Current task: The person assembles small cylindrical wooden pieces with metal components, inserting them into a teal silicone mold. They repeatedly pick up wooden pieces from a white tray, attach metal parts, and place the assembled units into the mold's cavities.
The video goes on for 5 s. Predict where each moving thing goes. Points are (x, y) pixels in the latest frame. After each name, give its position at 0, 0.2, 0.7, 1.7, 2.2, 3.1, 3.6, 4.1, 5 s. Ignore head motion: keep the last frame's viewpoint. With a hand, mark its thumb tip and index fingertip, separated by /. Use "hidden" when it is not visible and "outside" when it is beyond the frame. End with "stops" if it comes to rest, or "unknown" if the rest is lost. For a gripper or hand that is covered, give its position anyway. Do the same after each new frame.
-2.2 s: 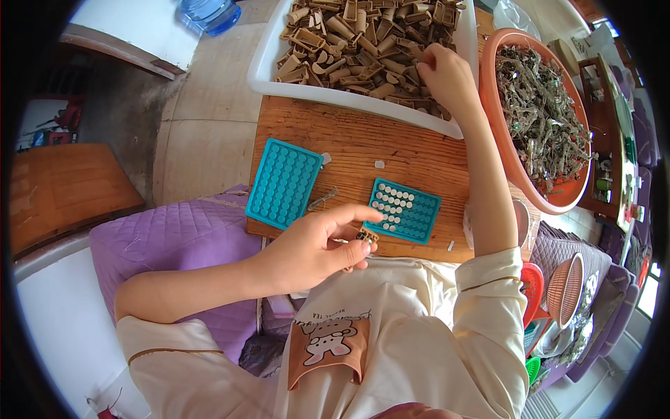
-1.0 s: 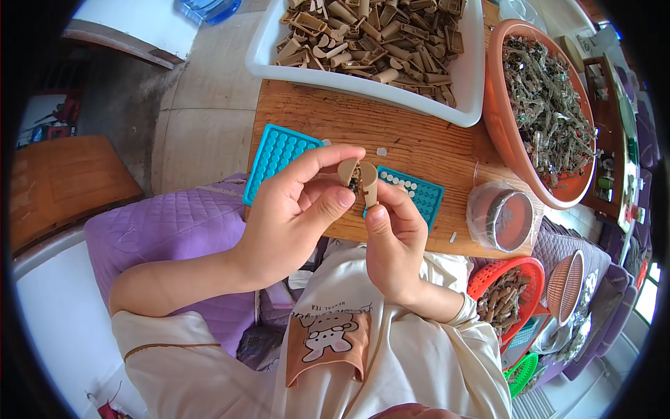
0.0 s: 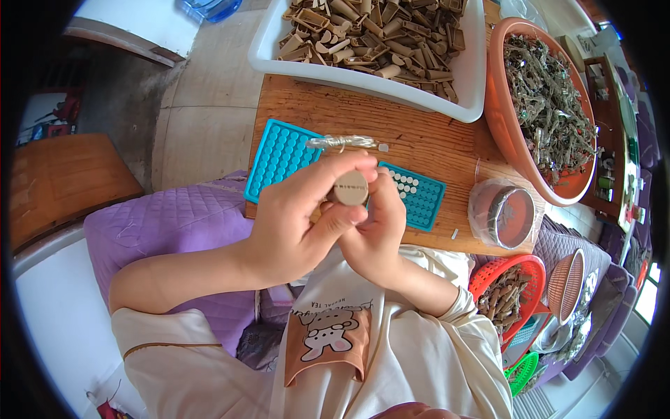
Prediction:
brown half shell with electronics: (351, 182) (358, 212) (351, 211) (357, 198) (352, 208) (357, 214) (360, 211) (355, 210) (360, 223)
brown half shell cover: (351, 196) (357, 226) (350, 224) (353, 202) (349, 214) (361, 217) (364, 214) (359, 212) (365, 226)
wire bundle with circuit board: (343, 141) (334, 160) (344, 181) hidden hidden hidden hidden hidden hidden
small white plastic tab: hidden hidden hidden hidden (509, 214) (515, 219) (477, 216) (401, 209) (379, 210)
left hand: (367, 218)/(364, 163) (374, 247)/(374, 194) (373, 241)/(369, 202) (354, 201)/(368, 200) (356, 203)/(368, 202) (356, 202)/(369, 192) (357, 192)/(372, 189) (351, 185)/(371, 193) (365, 212)/(379, 203)
right hand: (322, 209)/(338, 189) (306, 232)/(309, 213) (316, 241)/(320, 218) (500, 203)/(500, 199) (515, 214)/(513, 206) (520, 215)/(515, 211) (507, 211)/(509, 204) (408, 202)/(414, 195) (383, 221)/(389, 218)

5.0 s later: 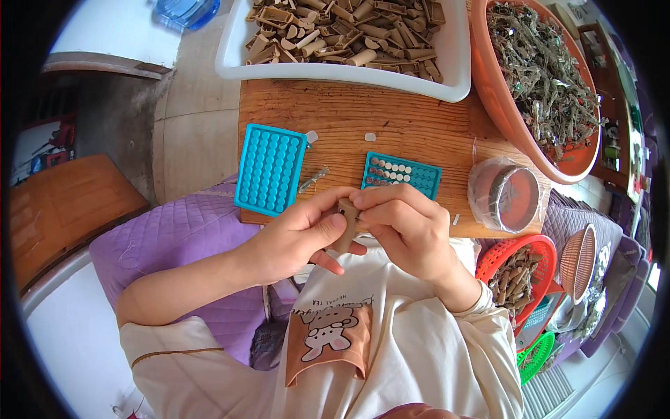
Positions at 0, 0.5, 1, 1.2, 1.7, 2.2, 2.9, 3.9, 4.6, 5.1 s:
brown half shell with electronics: (343, 224) (341, 224) (340, 213) (347, 229) (342, 240) (505, 196) hidden hidden hidden hidden
brown half shell cover: (349, 226) (345, 225) (351, 212) (353, 223) (349, 237) (507, 196) hidden hidden hidden hidden
brown half shell with electronics: hidden hidden hidden hidden hidden hidden hidden (297, 164) (320, 199) (314, 213)
wire bundle with green circuit board: hidden hidden hidden hidden hidden hidden hidden hidden (617, 64) (603, 128)
left hand: (346, 213)/(364, 200) (335, 206)/(354, 200) (352, 232)/(347, 200) (358, 249)/(345, 214) (360, 262)/(306, 243) (330, 227)/(320, 196) (304, 232)/(302, 211) (308, 170)/(322, 156) (324, 215)/(343, 201) (313, 187)/(342, 204)
right hand: (368, 219)/(372, 217) (364, 210)/(361, 208) (333, 244)/(350, 203) (354, 226)/(357, 204) (355, 235)/(346, 215) (505, 216)/(513, 199) (418, 21)/(417, 15) (427, 141)/(442, 126) unknown

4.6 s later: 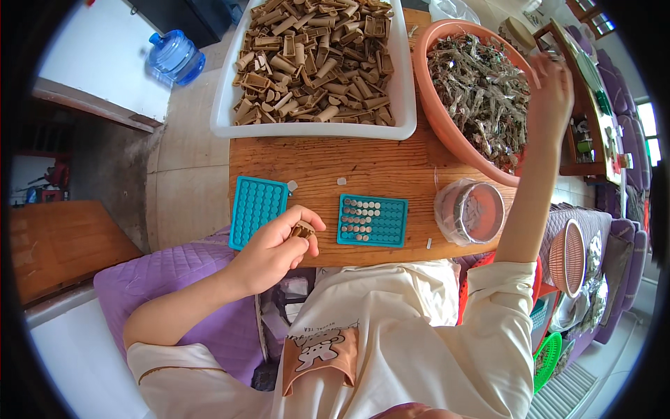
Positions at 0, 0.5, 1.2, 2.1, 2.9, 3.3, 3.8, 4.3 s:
brown half shell with electronics: (301, 231) (296, 241) (294, 253) hidden hidden hidden hidden hidden
wire bundle with green circuit board: (551, 59) (541, 124) (362, 216) (334, 217) (336, 219) (340, 216) (343, 226) (332, 256)
small silver wire bundle: hidden hidden (348, 223) (295, 218) (312, 238) hidden hidden hidden
left hand: (305, 244)/(320, 232) (294, 219)/(318, 233) (328, 253)/(325, 221) (325, 249)/(316, 218) (320, 243)/(313, 234) (318, 246)/(317, 237) (305, 241)/(312, 236) (303, 239)/(299, 239)
right hand: (554, 63)/(545, 55) (586, 88)/(571, 66) (395, 122)/(387, 113) (343, 134)/(336, 120) (348, 160)/(336, 154) (340, 167)/(335, 167) (338, 189)/(331, 187) (333, 242)/(330, 235)

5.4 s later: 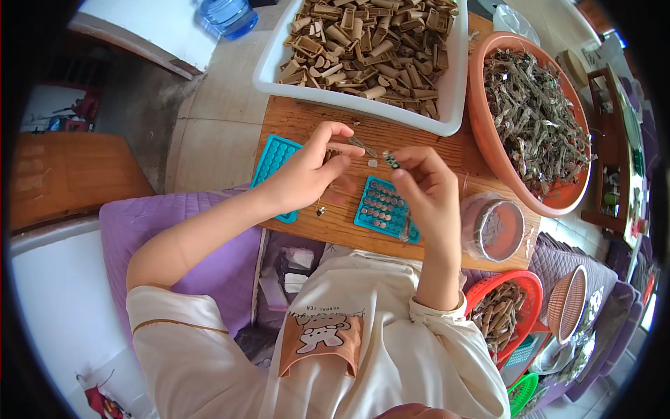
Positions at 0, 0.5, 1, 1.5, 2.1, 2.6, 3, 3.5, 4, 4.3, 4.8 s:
brown half shell with electronics: (333, 156) (329, 153) (328, 161) (320, 149) (314, 148) (316, 150) (325, 167) (315, 160) (308, 149) (310, 150) (329, 172)
wire bundle with green circuit board: (396, 173) (350, 160) (334, 171) (321, 194) (326, 203) (320, 203) (316, 203) (311, 203) (318, 204) hidden hidden
left hand: (347, 150)/(352, 147) (330, 156)/(340, 129) (334, 179)/(340, 134) (314, 142)/(331, 123) (311, 145)/(326, 123) (301, 133)/(328, 129) (327, 175)/(340, 158) (309, 145)/(329, 141) (306, 143)/(321, 127) (306, 138)/(324, 133) (330, 175)/(343, 163)
right hand: (399, 170)/(399, 160) (348, 171)/(358, 160) (339, 188)/(345, 174) (343, 179)/(329, 153) (346, 183)/(354, 163) (338, 184)/(349, 132) (323, 180)/(335, 147) (326, 172)/(329, 144) (323, 177)/(330, 150) (328, 173)/(335, 145) (334, 179)/(336, 158)

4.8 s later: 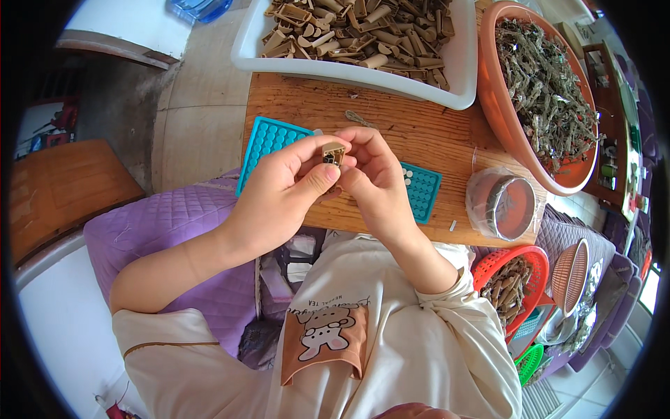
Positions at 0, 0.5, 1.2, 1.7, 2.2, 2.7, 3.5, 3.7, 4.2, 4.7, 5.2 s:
brown half shell with electronics: (333, 158) (349, 212) (349, 216) (348, 221) (354, 218) (347, 221) (352, 219) (355, 221) (350, 222) (350, 213) (351, 224)
silver button battery: hidden (409, 174) (355, 216) hidden hidden hidden hidden hidden hidden hidden hidden
silver button battery: hidden hidden hidden hidden (384, 223) (351, 223) hidden hidden hidden hidden hidden
silver button battery: hidden hidden hidden hidden hidden hidden (402, 202) (383, 225) (354, 223) hidden hidden
left hand: (336, 162)/(348, 146) (355, 209)/(365, 193) (353, 229)/(365, 212) (346, 230)/(364, 220) (352, 232)/(369, 214) (348, 234)/(362, 224) (353, 226)/(366, 221) (354, 232)/(368, 218) (348, 237)/(358, 217) (358, 223)/(364, 215) (362, 237)/(366, 221)
right hand: (339, 166)/(338, 139) (413, 181)/(424, 171) (360, 229)/(369, 226) (415, 175)/(416, 164) (387, 220)/(401, 214) (369, 232)/(370, 229) (405, 207)/(412, 198) (387, 225)/(399, 223) (361, 235)/(367, 224) (363, 203)/(363, 155) (371, 13)/(398, 9)

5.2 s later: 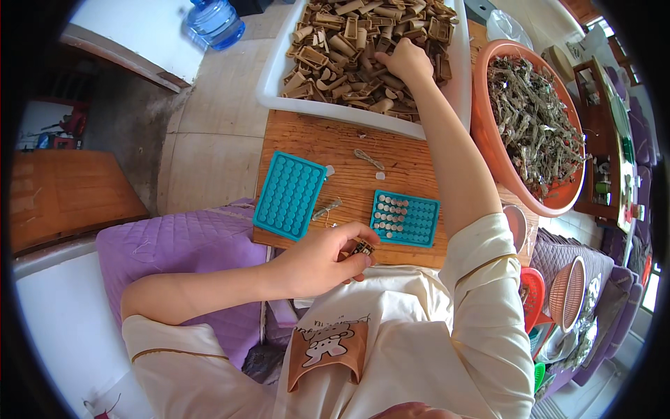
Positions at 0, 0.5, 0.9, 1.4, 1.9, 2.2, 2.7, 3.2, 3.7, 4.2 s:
brown half shell with electronics: (362, 249) (365, 245) (349, 205) (345, 190) (352, 190) (347, 193) (348, 193) (338, 187) (344, 224) (342, 218)
brown half shell cover: hidden (406, 51) (442, 149) (373, 197) (375, 195) (362, 194) (364, 195) (336, 199) (342, 236) (340, 226)
wire bundle with green circuit board: hidden hidden hidden hidden hidden (336, 158) (334, 157) (333, 157) (333, 182) hidden
left hand: (372, 260)/(375, 247) (373, 252)/(378, 242) (340, 197)/(355, 176) (339, 183)/(349, 157) (356, 207)/(359, 171) (352, 210)/(353, 171) (352, 211)/(354, 172) (357, 215)/(353, 179) (369, 252)/(358, 208) (341, 198)/(362, 209)
right hand: (379, 57)/(404, 52) (404, 42)/(413, 38) (450, 151)/(449, 113) (376, 210)/(375, 181) (376, 212)/(384, 188) (363, 211)/(371, 185) (360, 214)/(371, 188) (320, 214)/(330, 189) (304, 237)/(305, 211) (506, 227)/(505, 220)

